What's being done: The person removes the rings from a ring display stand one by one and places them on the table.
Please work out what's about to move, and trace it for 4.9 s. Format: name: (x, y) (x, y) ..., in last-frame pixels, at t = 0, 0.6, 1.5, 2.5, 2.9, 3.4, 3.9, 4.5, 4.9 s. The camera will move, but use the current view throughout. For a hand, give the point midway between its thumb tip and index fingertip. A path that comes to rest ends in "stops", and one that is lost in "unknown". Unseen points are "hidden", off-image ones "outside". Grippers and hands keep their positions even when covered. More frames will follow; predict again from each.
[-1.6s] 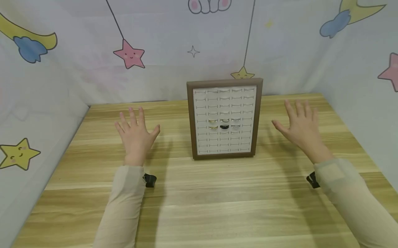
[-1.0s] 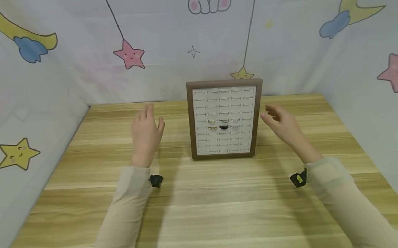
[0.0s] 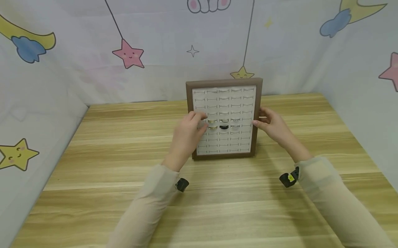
gold ring: (212, 121) (212, 122) (212, 122) (159, 112) (145, 127) (135, 141) stops
left hand: (204, 121) (209, 123) (208, 123) (158, 113) (144, 126) (134, 138) (134, 140) (152, 122) (183, 119)

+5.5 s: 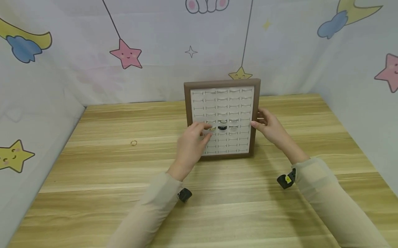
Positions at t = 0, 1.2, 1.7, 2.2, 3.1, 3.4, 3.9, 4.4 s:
gold ring: (212, 129) (213, 129) (212, 130) (196, 119) (134, 127) (126, 136) (126, 144) (126, 146)
left hand: (208, 131) (210, 130) (210, 133) (194, 119) (136, 125) (127, 135) (126, 143) (126, 144)

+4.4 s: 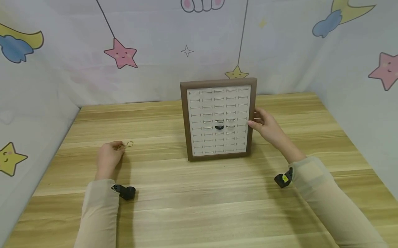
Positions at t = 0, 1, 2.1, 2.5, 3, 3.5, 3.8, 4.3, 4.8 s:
gold ring: (220, 121) (220, 121) (220, 121) (221, 121) (218, 121) (216, 120) (199, 111) (168, 112) (136, 127)
left hand: (122, 145) (138, 119) (213, 124) (218, 125) (217, 126) (211, 122) (196, 112) (166, 112) (136, 125)

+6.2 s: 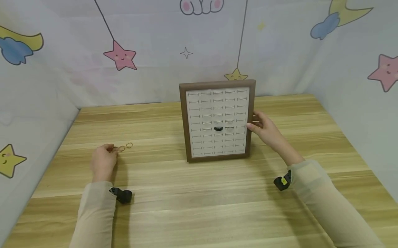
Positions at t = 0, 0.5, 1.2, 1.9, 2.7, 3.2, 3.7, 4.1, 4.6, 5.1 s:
black ring: (218, 129) (218, 129) (218, 129) (218, 129) (219, 128) (219, 129) (219, 130) (218, 131) (184, 115) (152, 122)
left hand: (114, 148) (117, 139) (159, 112) (202, 125) (217, 131) (217, 132) (216, 133) (215, 135) (184, 114) (151, 121)

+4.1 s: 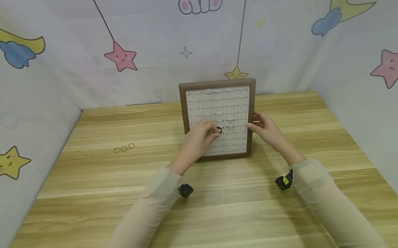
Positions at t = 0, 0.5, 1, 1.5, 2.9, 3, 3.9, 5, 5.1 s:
black ring: (218, 130) (184, 115) (153, 123) (146, 137) hidden hidden (141, 146) stops
left hand: (215, 134) (184, 114) (152, 121) (146, 135) (142, 136) (144, 132) (195, 113) (227, 123) (227, 123)

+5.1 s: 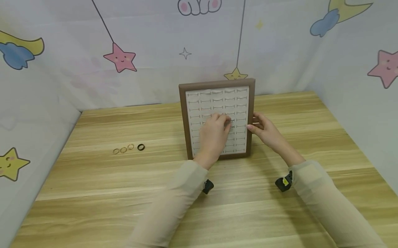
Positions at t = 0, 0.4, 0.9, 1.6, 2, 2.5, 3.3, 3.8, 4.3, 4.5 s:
silver ring: hidden hidden (231, 123) (228, 121) (211, 112) (184, 109) (162, 125) (156, 137) (155, 142) (155, 144)
left hand: (227, 123) (227, 124) (228, 127) (225, 122) (209, 112) (182, 109) (161, 125) (155, 136) (153, 141) (153, 142)

